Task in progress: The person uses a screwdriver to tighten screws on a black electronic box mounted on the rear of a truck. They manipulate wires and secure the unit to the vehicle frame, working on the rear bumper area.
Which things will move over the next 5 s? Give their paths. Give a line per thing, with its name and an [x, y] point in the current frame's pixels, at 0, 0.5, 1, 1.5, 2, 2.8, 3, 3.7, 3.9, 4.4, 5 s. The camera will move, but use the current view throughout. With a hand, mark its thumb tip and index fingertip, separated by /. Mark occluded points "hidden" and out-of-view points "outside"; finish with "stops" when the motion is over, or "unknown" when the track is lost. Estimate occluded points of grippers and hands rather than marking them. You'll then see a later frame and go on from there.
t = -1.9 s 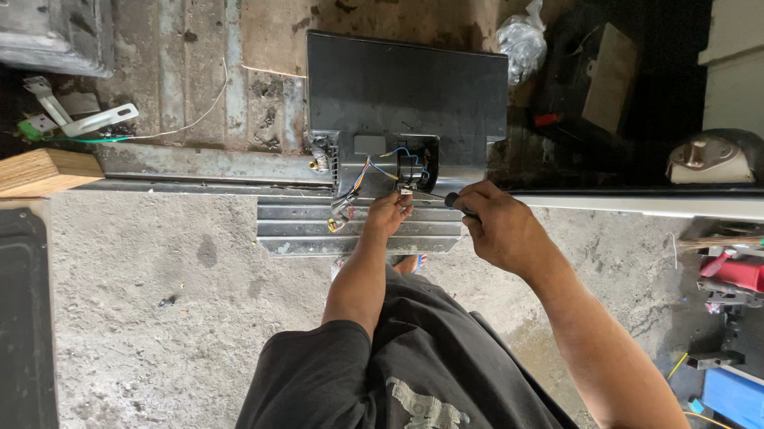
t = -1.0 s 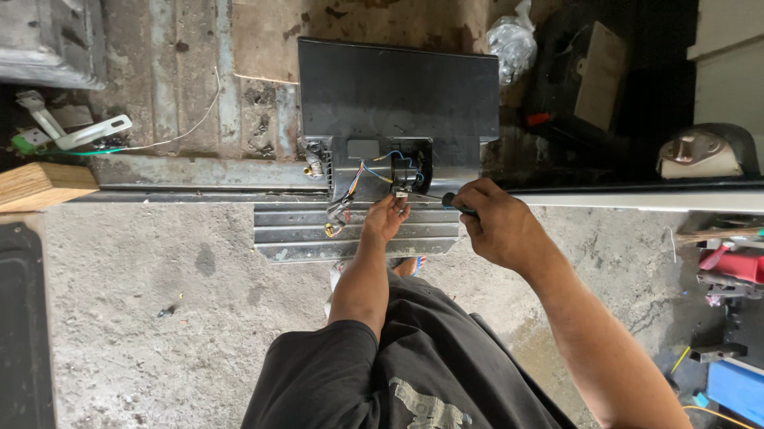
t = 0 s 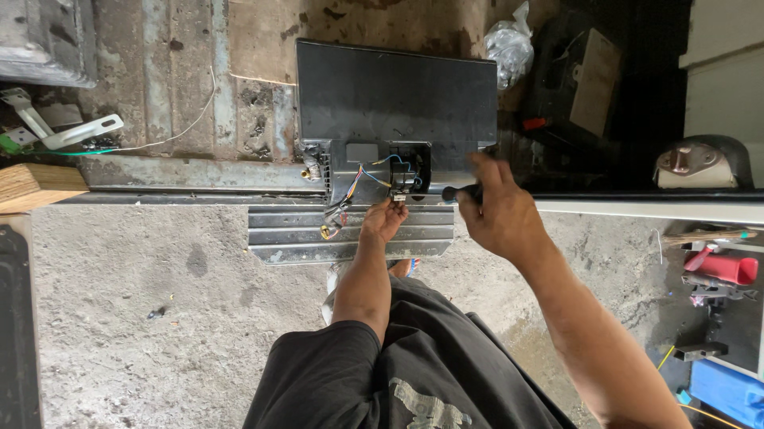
right hand: [463, 195]/[474, 160] [465, 199]/[472, 176] [463, 200]/[469, 160] [462, 196]/[483, 156] [468, 206]/[471, 168] [468, 209]/[468, 170] [466, 208]/[466, 168] [455, 198]/[464, 175] [457, 196]/[461, 179] [456, 212]/[462, 166] [452, 198]/[469, 150]

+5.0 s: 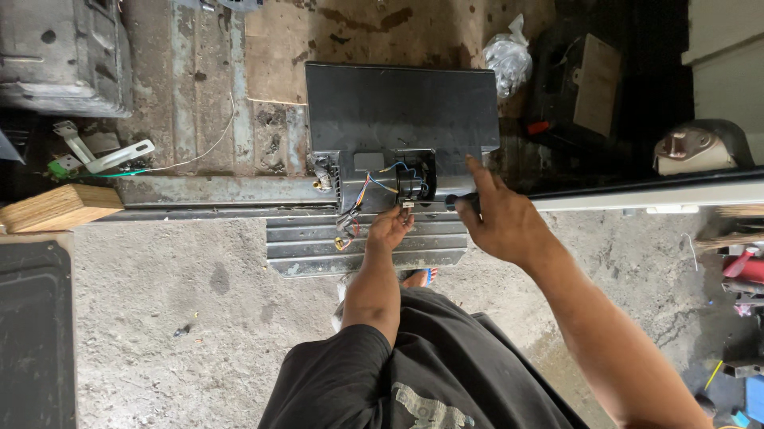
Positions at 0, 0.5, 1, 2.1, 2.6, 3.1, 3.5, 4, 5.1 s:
long screwdriver with black and teal handle: [451, 201] [455, 198] [453, 201] [457, 199] [459, 254] [446, 250] [446, 250] [446, 250] [484, 253]
left hand: [402, 195]/[403, 193] [404, 196]/[405, 194] [405, 196]/[406, 192] [405, 194]/[406, 193] [405, 194]/[406, 193] [402, 197]/[406, 198] [393, 204]/[395, 203] [385, 213]/[386, 211] [388, 197]/[395, 197]
right hand: [457, 201]/[471, 154] [464, 194]/[478, 170] [467, 205]/[465, 162] [462, 209]/[475, 173] [458, 249]/[463, 210] [435, 277]/[435, 270] [451, 282]/[455, 275] [450, 262]/[452, 257] [503, 278]/[500, 257]

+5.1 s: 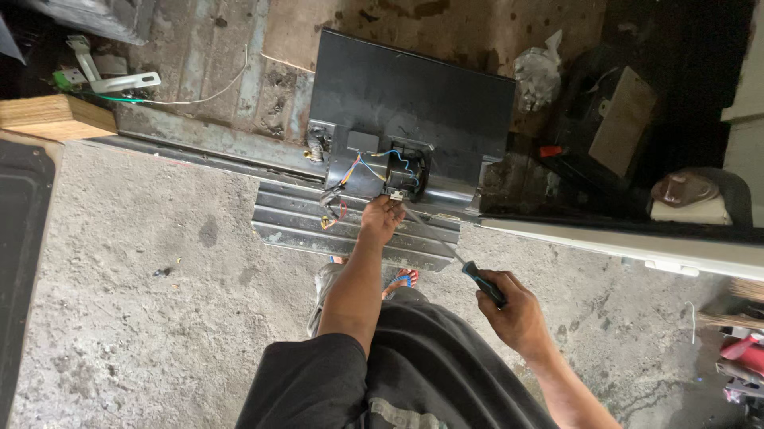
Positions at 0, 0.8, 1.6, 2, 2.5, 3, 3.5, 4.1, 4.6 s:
long screwdriver with black and teal handle: [464, 263] [450, 253] [455, 251] [453, 244] [439, 203] [445, 199] [443, 197] [465, 227] [460, 226]
left hand: [388, 188]/[395, 189] [400, 191]/[406, 192] [401, 191]/[407, 194] [402, 194]/[407, 196] [407, 186]/[410, 187] [408, 187]/[410, 188] [405, 185]/[415, 185] [418, 196]/[417, 192] [414, 196]/[412, 196]
right hand: [478, 293]/[481, 272] [465, 284]/[469, 263] [470, 282]/[474, 263] [475, 268]/[462, 248] [444, 206]/[454, 192] [443, 202]/[459, 191] [456, 215]/[460, 202] [482, 254]/[482, 231] [475, 250]/[474, 228]

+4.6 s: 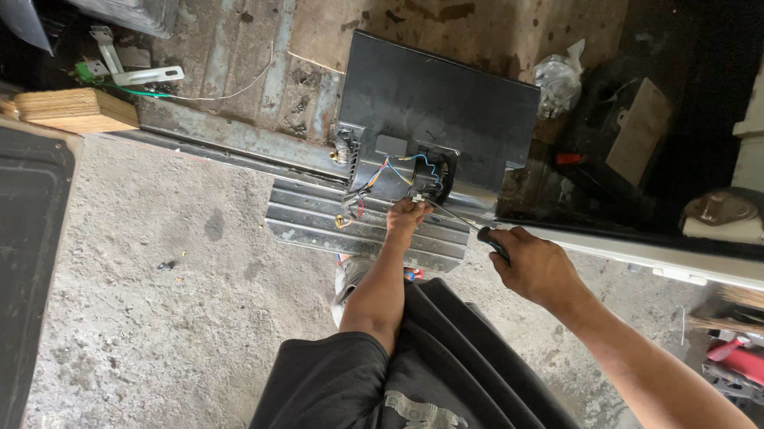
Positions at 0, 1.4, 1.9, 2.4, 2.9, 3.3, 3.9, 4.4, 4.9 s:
long screwdriver with black and teal handle: [480, 231] [467, 234] [475, 198] [471, 194] [469, 192] [470, 193] [483, 202] [452, 211] [455, 208]
right hand: [494, 255]/[493, 233] [501, 263]/[500, 256] [480, 208]/[490, 173] [480, 195]/[490, 162] [477, 182]/[498, 182] [473, 196]/[496, 193] [497, 191]/[508, 213] [466, 224]/[467, 218] [480, 236]/[471, 218]

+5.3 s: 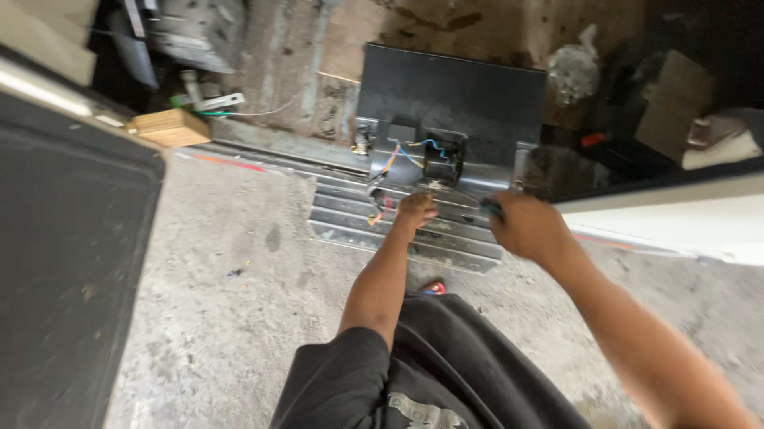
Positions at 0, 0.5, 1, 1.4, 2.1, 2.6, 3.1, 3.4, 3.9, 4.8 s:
long screwdriver with black and teal handle: [483, 207] [492, 286] [430, 265] [422, 271] [417, 262] [434, 282] [402, 250] [386, 238] [379, 230] [396, 165]
left hand: [434, 190]/[436, 189] [340, 167]/[339, 165] [343, 126]/[345, 121] [349, 128]/[347, 126] [371, 181]/[377, 188] [382, 199]/[392, 203] [378, 199]/[384, 205] [378, 206]/[382, 211] [386, 213]/[388, 220] [384, 199]/[397, 165]
right hand: [496, 217]/[495, 203] [510, 310]/[513, 299] [442, 296]/[451, 286] [427, 302]/[440, 295] [430, 293]/[440, 282] [458, 313]/[459, 300] [405, 283]/[416, 265] [376, 273]/[391, 249] [364, 262]/[382, 245] [390, 170]/[408, 159]

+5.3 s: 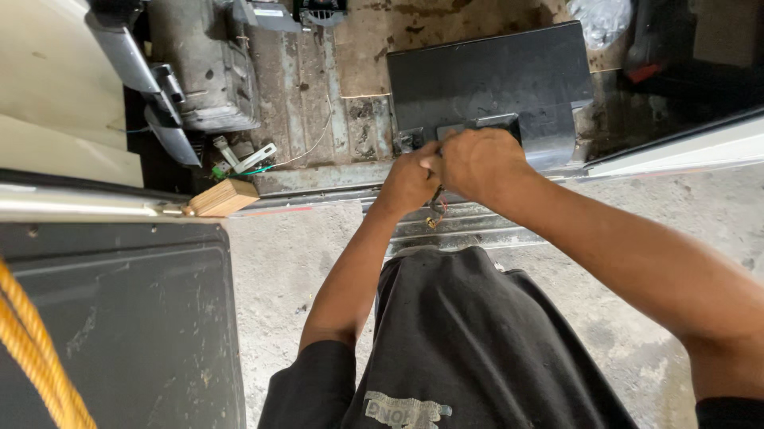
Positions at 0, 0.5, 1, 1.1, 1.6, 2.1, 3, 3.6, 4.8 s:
long screwdriver with black and teal handle: hidden hidden hidden hidden [435, 174] [447, 183] [449, 176] hidden [515, 239]
small metal screw: hidden hidden hidden hidden hidden hidden hidden [365, 184] [426, 193]
left hand: [439, 170]/[445, 143] [459, 178]/[452, 126] [450, 177]/[442, 143] [448, 185]/[449, 147] [412, 195]/[405, 185] [372, 167]/[378, 149] [377, 168]/[379, 149] [368, 179]/[367, 175] [425, 185]/[429, 194]
right hand: [435, 171]/[454, 156] [447, 170]/[455, 146] [439, 183]/[453, 156] [444, 186]/[446, 158] [435, 182]/[445, 154] [456, 190]/[450, 157] [458, 182]/[458, 148] [455, 190]/[438, 174] [544, 268]/[553, 249]

